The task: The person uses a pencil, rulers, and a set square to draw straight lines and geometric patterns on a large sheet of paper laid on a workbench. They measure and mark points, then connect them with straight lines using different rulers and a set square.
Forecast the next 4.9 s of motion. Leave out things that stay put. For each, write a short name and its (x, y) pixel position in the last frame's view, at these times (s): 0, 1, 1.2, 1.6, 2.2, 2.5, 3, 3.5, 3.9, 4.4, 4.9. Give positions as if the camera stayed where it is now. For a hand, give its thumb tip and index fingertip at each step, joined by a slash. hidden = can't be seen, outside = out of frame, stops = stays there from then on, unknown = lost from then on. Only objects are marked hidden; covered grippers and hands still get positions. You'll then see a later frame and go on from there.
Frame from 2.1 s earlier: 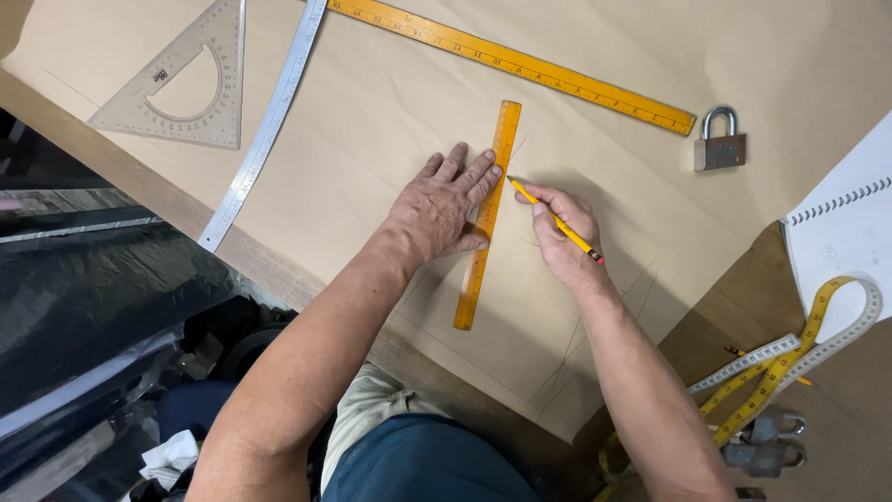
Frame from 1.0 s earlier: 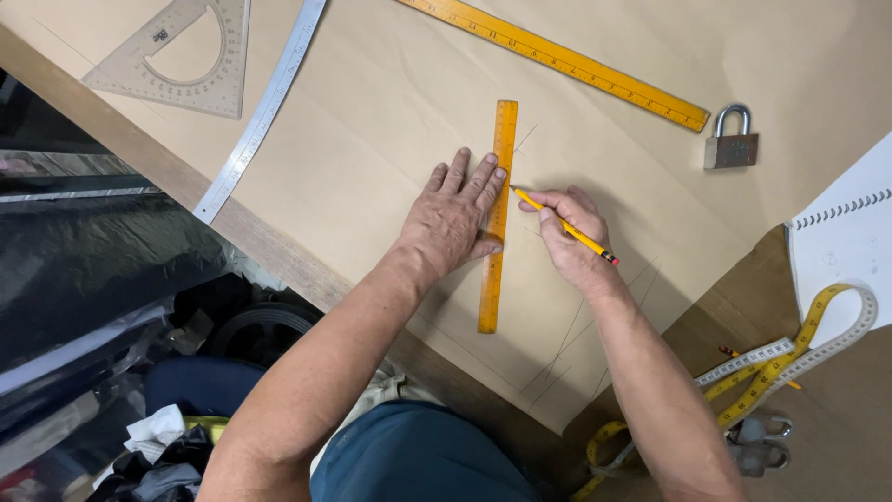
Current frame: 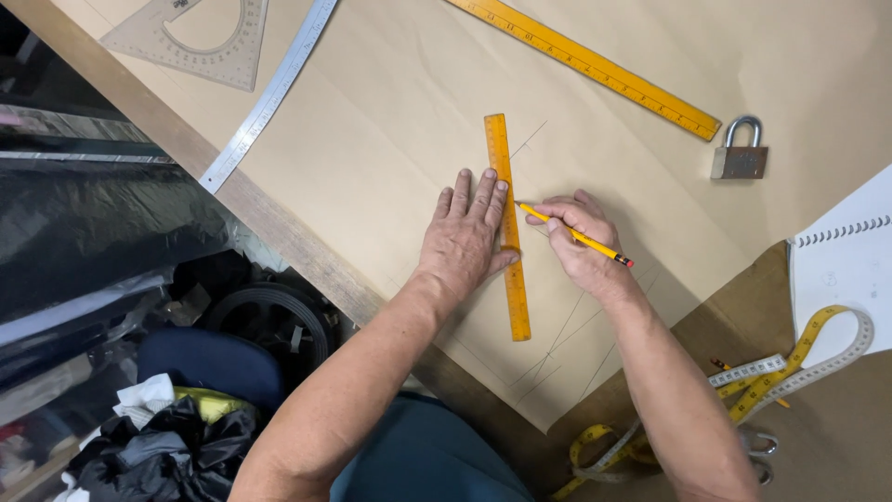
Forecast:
short orange ruler: (509, 227) (521, 239) (522, 237) (528, 240) (527, 234) (477, 226) (473, 267) (489, 279) stops
yellow pencil with eraser: (573, 233) (582, 237) (582, 237) (587, 238) (619, 296) (503, 330) (454, 347) (520, 332) (534, 313) (547, 282) (547, 282)
left hand: (517, 258)/(502, 186) (540, 265)/(499, 203) (544, 265)/(500, 204) (551, 264)/(500, 208) (513, 259)/(484, 202) (473, 244)/(461, 183) (471, 291)/(501, 225) (484, 298)/(517, 243) stops
right hand: (547, 221)/(532, 208) (554, 227)/(536, 221) (556, 227)/(540, 222) (558, 229)/(543, 225) (611, 278)/(611, 251) (486, 314)/(486, 289) (451, 332)/(467, 314) (524, 308)/(536, 288) (534, 287)/(546, 267) (545, 256)/(550, 237) (556, 262)/(563, 246)

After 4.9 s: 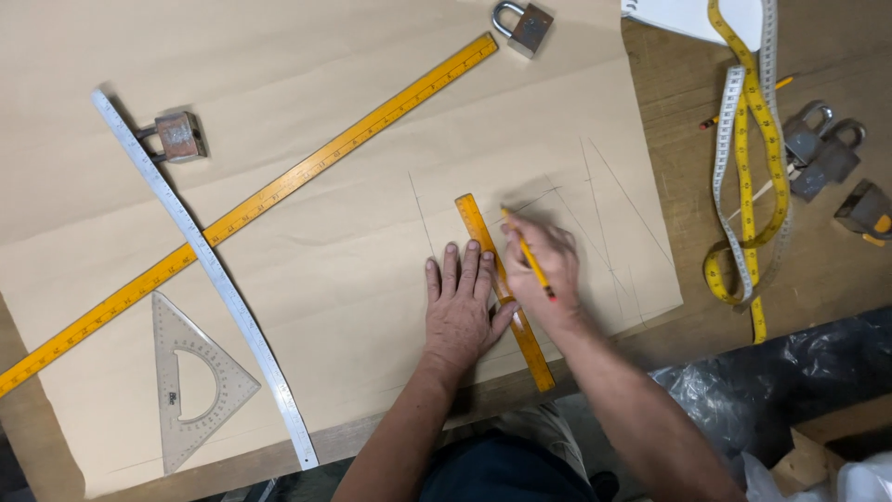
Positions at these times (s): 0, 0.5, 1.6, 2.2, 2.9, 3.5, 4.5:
short orange ruler: (505, 291) (426, 284) (309, 268) stops
yellow pencil with eraser: (527, 252) (500, 348) (346, 235) stops
left hand: (518, 303)/(488, 250) (437, 300)/(420, 256) (134, 267)/(101, 255) (133, 249)/(67, 226) (363, 359)/(352, 346) (452, 393)/(416, 361) (454, 381)/(415, 356)
right hand: (516, 233)/(506, 219) (503, 360)/(509, 351) (357, 228)/(381, 172) (362, 234)/(379, 177) (567, 285)/(587, 251) (646, 274)/(669, 225) (595, 310)/(616, 269)

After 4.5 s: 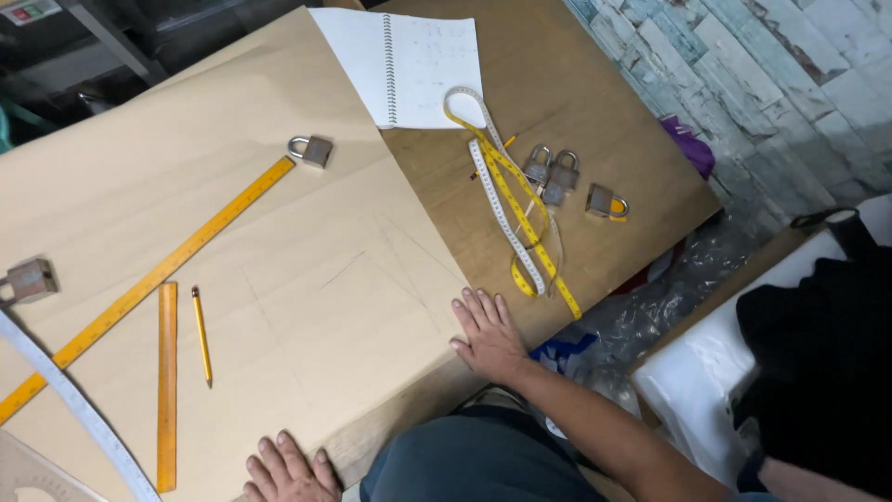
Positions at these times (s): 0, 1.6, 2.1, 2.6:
left hand: (322, 449)/(279, 434) outside outside outside

